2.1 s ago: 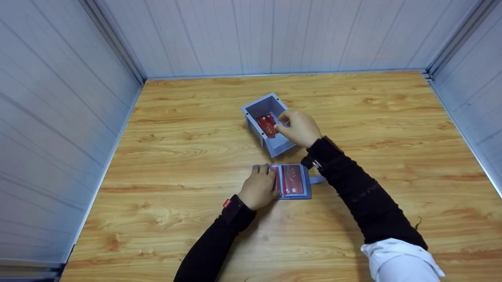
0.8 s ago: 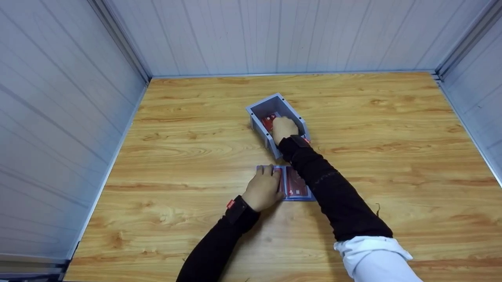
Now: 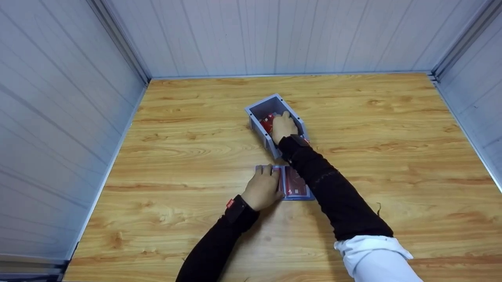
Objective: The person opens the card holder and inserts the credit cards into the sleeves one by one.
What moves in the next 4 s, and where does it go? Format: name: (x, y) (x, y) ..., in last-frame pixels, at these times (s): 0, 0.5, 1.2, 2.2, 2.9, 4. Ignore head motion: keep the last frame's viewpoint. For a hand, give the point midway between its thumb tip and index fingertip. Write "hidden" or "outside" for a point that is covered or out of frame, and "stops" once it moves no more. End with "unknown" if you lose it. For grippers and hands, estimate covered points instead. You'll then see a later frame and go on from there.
red VIP card: (270, 123) (271, 127) (282, 126) (298, 162) (305, 162) (307, 161)
left hand: (277, 180) (277, 182) (277, 183) (278, 182) (277, 182) (297, 180)
right hand: (273, 125) (275, 128) (287, 124) (303, 160) (310, 162) (312, 161)

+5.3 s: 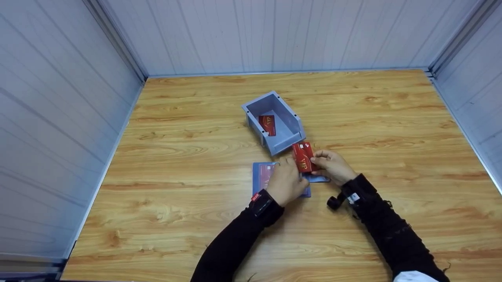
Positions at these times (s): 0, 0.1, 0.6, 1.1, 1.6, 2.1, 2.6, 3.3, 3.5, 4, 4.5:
red VIP card: (304, 157) (305, 157) (305, 157) (303, 158) (303, 158) (296, 159) (289, 169) (287, 176) (287, 175) (285, 175) (282, 176)
left hand: (296, 169) (296, 168) (279, 161) (264, 163) (257, 168) stops
right hand: (309, 158) (309, 158) (309, 158) (309, 158) (308, 159) (301, 161) (295, 168) (292, 175) (291, 174) stops

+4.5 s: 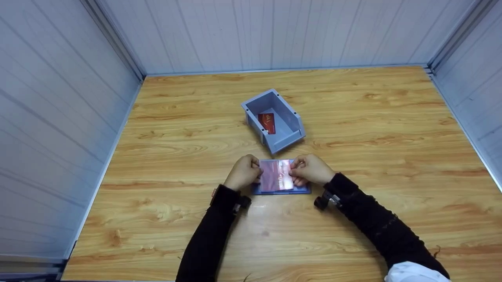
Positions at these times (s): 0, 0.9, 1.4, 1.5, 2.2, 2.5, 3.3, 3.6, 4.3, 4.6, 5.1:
left hand: (258, 167) (259, 167) (260, 168) (260, 167) (261, 167) (262, 169) (275, 177) stops
right hand: (288, 172) (281, 169) (280, 168) (280, 168) (289, 166) (291, 166) (292, 154) (288, 139) (270, 115) (270, 122) (265, 123)

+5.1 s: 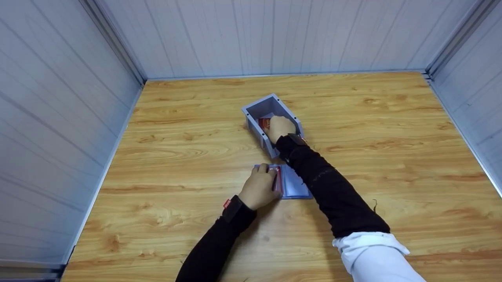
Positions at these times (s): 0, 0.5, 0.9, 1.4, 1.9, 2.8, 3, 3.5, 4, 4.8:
red VIP card: (266, 125) (265, 125) (265, 125) (265, 126) (266, 126) (267, 128) (267, 129) (268, 130) (272, 133) (288, 140)
right hand: (265, 128) (269, 127) (268, 128) (270, 128) (270, 131) (269, 128) (269, 127) (271, 129) (272, 127) (293, 137)

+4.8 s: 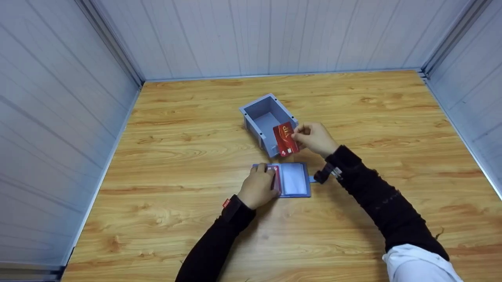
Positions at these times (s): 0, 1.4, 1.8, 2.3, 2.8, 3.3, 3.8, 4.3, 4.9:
red VIP card: (285, 139) (286, 166) (288, 165) (286, 165) (277, 162) (271, 170) (272, 174) (275, 177) (280, 179)
left hand: (274, 181) (275, 175) (277, 159) (276, 163) (268, 161) (263, 164) (265, 165) (267, 168) (271, 170)
right hand: (290, 136) (290, 162) (291, 161) (291, 161) (296, 161) (300, 169) stops

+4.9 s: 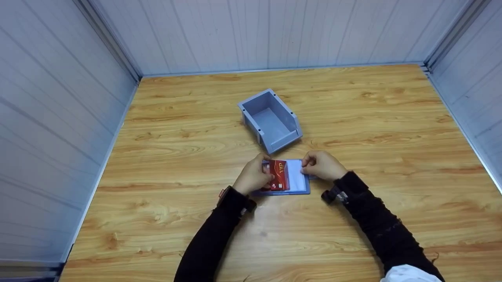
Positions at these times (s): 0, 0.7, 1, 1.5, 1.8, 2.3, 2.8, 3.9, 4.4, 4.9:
red VIP card: (278, 175) (285, 174) (287, 174) (291, 174) stops
left hand: (269, 167) (276, 166) (277, 166) (279, 165) (279, 165) (280, 172) (282, 172) (259, 165) (254, 162) (259, 164)

